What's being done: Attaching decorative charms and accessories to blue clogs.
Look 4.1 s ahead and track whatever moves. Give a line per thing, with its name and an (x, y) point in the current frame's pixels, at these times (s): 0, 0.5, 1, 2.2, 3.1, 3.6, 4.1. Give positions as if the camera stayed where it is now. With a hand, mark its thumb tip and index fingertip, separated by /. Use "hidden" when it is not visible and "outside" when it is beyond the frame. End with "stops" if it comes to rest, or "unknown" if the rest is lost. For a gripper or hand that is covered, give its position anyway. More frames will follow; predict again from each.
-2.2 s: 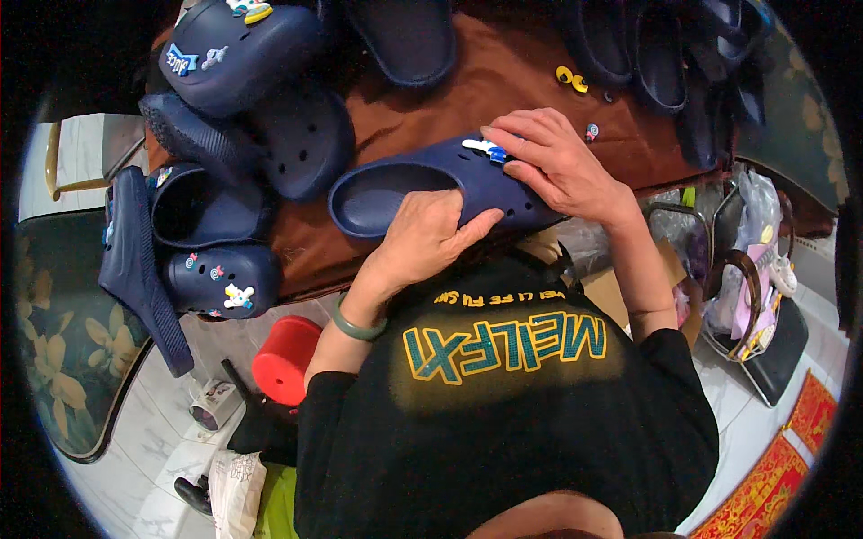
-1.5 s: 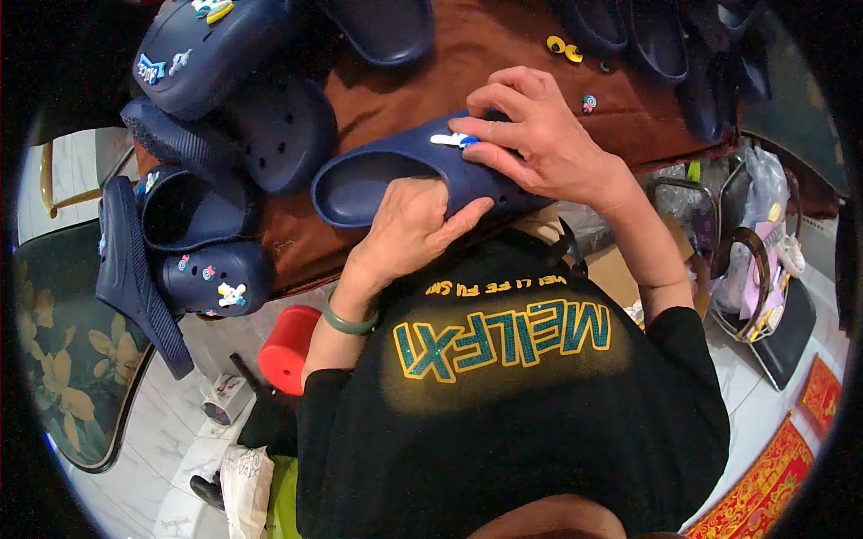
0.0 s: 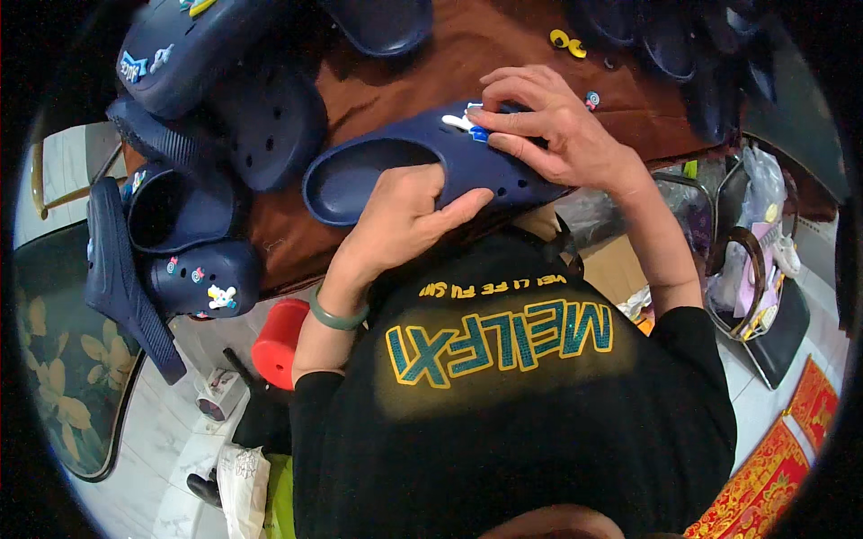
navy blue clog: (431, 164) (446, 171) (444, 169) (431, 123) stops
white and blue bunny charm: (468, 124) (489, 143) (484, 133) (441, 60) stops
yellow ring charm: (558, 38) (558, 38) (558, 38) (496, 129) (484, 132) (500, 115) (510, 121)
left hand: (489, 200)/(445, 202) (474, 199)/(486, 167) (471, 179)/(487, 152) (447, 102)/(437, 145) (436, 100)/(443, 145) (446, 106)/(452, 146) (447, 111)/(433, 161)
right hand: (501, 142)/(476, 119) (500, 151)/(483, 102) (498, 144)/(482, 103) (499, 141)/(497, 118) (494, 149)/(494, 120) (502, 135)/(508, 107) (515, 135)/(511, 109)

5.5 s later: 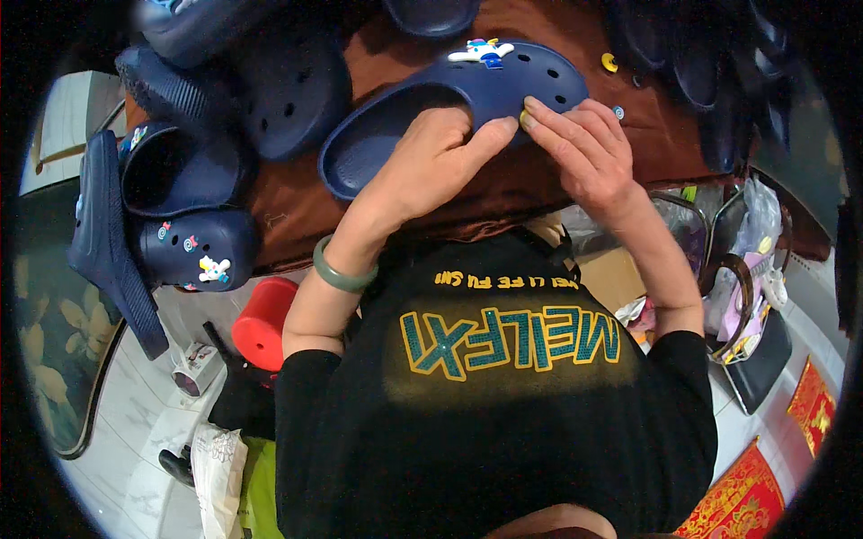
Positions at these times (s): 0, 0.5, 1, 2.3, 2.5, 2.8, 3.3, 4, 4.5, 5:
navy blue clog: (452, 110) (471, 104) (477, 105) (462, 109) (463, 110) (459, 111) (456, 109) (456, 111) (453, 122) (463, 128)
white and blue bunny charm: (481, 53) (481, 51) (482, 55) (479, 54) (482, 54) (479, 53) (477, 57) (478, 55) (484, 71) (493, 76)
yellow ring charm: (526, 120) (519, 126) (518, 128) (521, 126) (526, 128) (524, 126) (521, 131) (523, 129) (515, 152) (522, 159)
blue and pink lollipop charm: (619, 113) (619, 113) (619, 113) (558, 105) (561, 104) (552, 105) (559, 106) (556, 95) (558, 119) (562, 134)
left hand: (507, 123)/(472, 148) (492, 129)/(478, 145) (512, 142)/(506, 128) (523, 138)/(504, 123) (524, 139)/(495, 131) (520, 140)/(464, 147) (508, 144)/(496, 125) (510, 142)/(488, 132) (481, 162)/(476, 145) (506, 172)/(468, 165)
right hand: (552, 148)/(533, 120) (519, 141)/(532, 125) (522, 155)/(536, 129) (564, 107)/(567, 95) (561, 101)/(561, 66) (556, 95)/(553, 56) (558, 121)/(564, 102) (570, 122)/(560, 92) (560, 145)/(560, 114) (562, 137)/(568, 94)

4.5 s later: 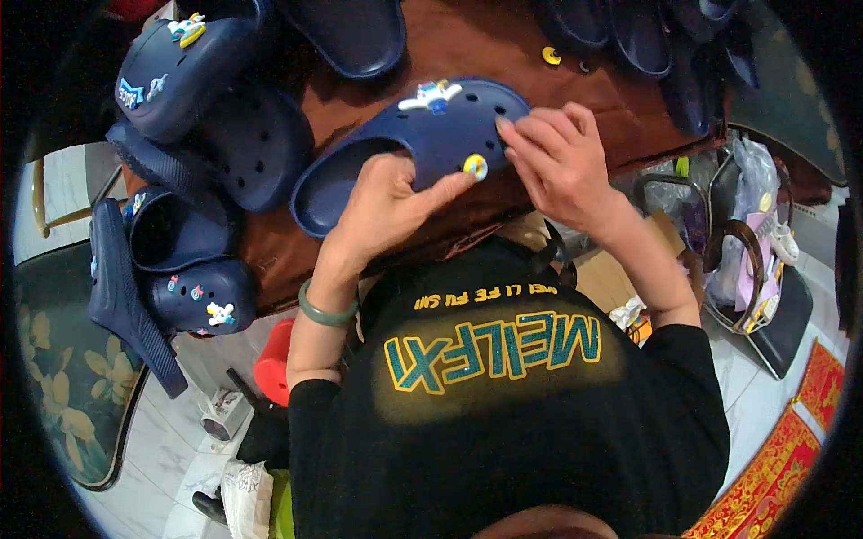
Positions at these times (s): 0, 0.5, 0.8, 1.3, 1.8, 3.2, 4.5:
yellow ring charm: (550, 55) (550, 55) (550, 55) (550, 55) (545, 61) (483, 92) (481, 95)
blue and pink lollipop charm: (502, 127) (511, 140) stops
left hand: (443, 183)/(438, 167) (464, 189)/(429, 189) (471, 189)/(414, 200) (456, 185)/(434, 177) (462, 185)/(401, 199) (480, 184)/(419, 195) (478, 184)/(437, 189)
right hand: (513, 151)/(503, 121) (512, 143)/(512, 99) (508, 148)/(507, 107) (551, 105)/(547, 91) (549, 70)/(546, 51) (499, 96)/(492, 82) (487, 98)/(487, 83)

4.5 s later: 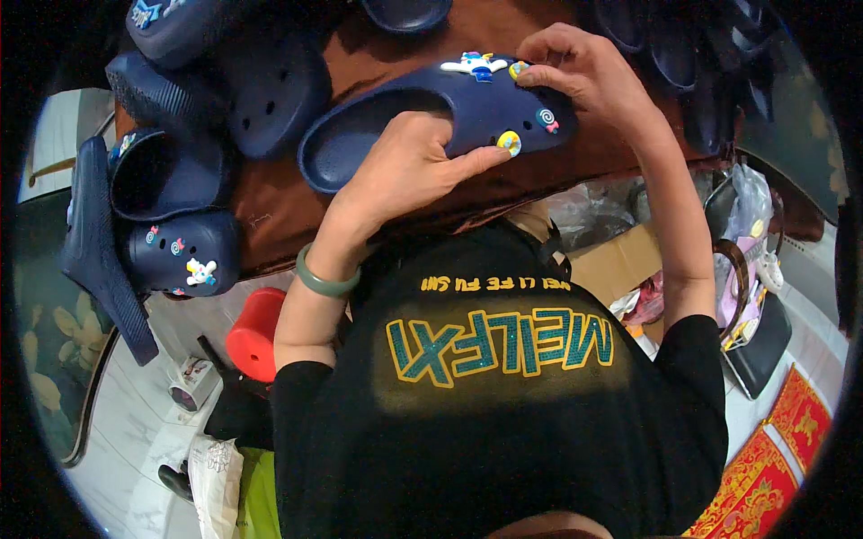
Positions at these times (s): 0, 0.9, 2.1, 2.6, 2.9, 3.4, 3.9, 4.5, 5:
small round gray-blue charm: hidden hidden (577, 51) (541, 91) (541, 84) (539, 94) (531, 99) (537, 98) (544, 97)
left hand: (506, 157)/(460, 157) (486, 154)/(442, 159) (494, 159)/(466, 149) (488, 159)/(445, 163) (494, 158)/(443, 164) (496, 161)/(442, 165) (472, 117)/(437, 159) (468, 91)/(465, 132) (498, 150)/(460, 153)
right hand: (524, 76)/(524, 61) (609, 66)/(615, 58) (577, 57)/(579, 41) (549, 97)/(543, 82) (546, 94)/(541, 77) (543, 100)/(542, 85) (534, 104)/(540, 75) (544, 104)/(550, 78) (587, 87)/(554, 80)

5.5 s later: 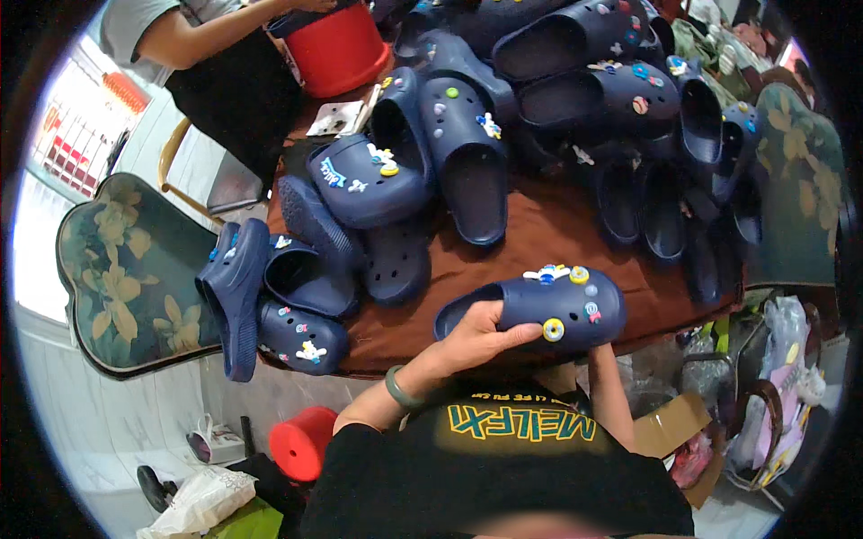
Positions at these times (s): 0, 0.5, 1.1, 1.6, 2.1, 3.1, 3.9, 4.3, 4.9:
navy blue clog: (533, 313) (458, 78) (415, 85) (430, 102) stops
white and blue bunny charm: (547, 274) (434, 21) hidden hidden hidden hidden hidden hidden hidden
yellow ring charm: (578, 275) (452, 34) hidden hidden hidden hidden hidden hidden hidden
navy blue clog: (697, 115) (697, 115) (697, 115) (697, 115) (697, 115) (697, 115) (676, 171) (556, 323) (520, 324)
white bunny charm: hidden hidden hidden hidden hidden hidden (665, 136) (571, 304) (545, 295)
blue and pink lollipop charm: hidden hidden hidden hidden hidden hidden (709, 133) (590, 332) (562, 331)
blue ALICE banner charm: hidden hidden hidden hidden hidden hidden (708, 179) (564, 352) (536, 344)
left hand: (537, 329)/(543, 315) (447, 77)/(446, 59) (442, 112)/(424, 111) (541, 242)/(532, 193) (407, 409)/(467, 343) (530, 315)/(511, 336) (574, 304)/(575, 277) (515, 320)/(532, 295) (504, 306)/(503, 311)
right hand: (593, 284)/(582, 275) (566, 282)/(559, 284) (559, 283)/(553, 282) (580, 277)/(573, 283) (595, 277)/(595, 283) (695, 204)/(701, 196) (645, 266)/(681, 247) (618, 324)/(644, 296) (559, 305)/(555, 283)

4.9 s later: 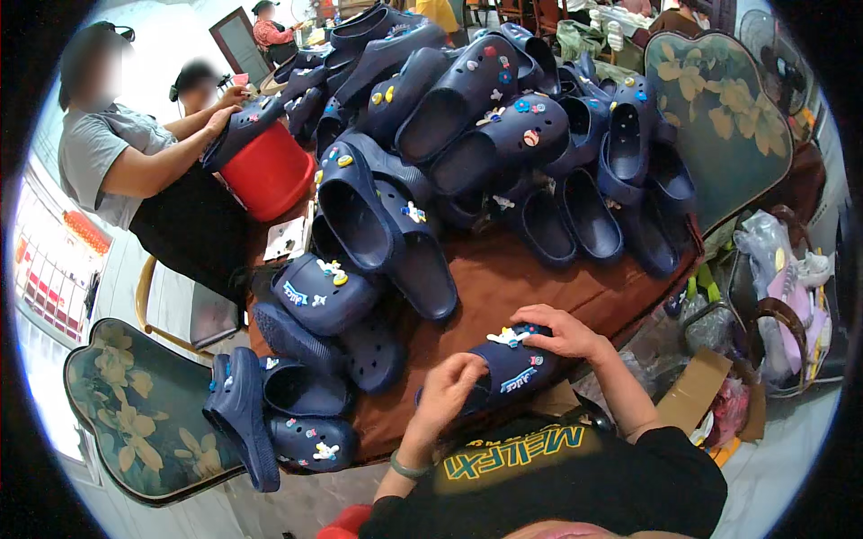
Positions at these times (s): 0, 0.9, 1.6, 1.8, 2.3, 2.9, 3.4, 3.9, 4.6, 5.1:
navy blue clog: (492, 371) (490, 372) (478, 348) stops
white bunny charm: (510, 337) (501, 336) (529, 264) (533, 279) (543, 287) stops
blue and pink lollipop charm: (537, 361) (533, 358) (516, 332) (517, 331) (522, 335) hidden hidden hidden (559, 298) (559, 298)
blue ALICE banner charm: (518, 381) (514, 380) (502, 358) (508, 355) (506, 362) (506, 361) (525, 356) (521, 356) (517, 357) (509, 360)
left hand: (477, 360)/(478, 364) (498, 358)/(505, 363) (483, 342)/(487, 342) (491, 339)/(497, 349) (493, 352)/(497, 344) (493, 352)/(498, 350) (484, 352)/(493, 350) (483, 340)/(503, 344) (483, 339)/(507, 353) (483, 341)/(500, 368)
right hand: (527, 341)/(516, 323) (505, 347)/(497, 331) (529, 276)/(530, 270) (536, 284)/(538, 266) (524, 351)/(520, 335) (509, 371)/(504, 344) (520, 355)/(521, 345) (558, 298)/(555, 288) (520, 367)/(516, 356) (516, 371)/(509, 359)

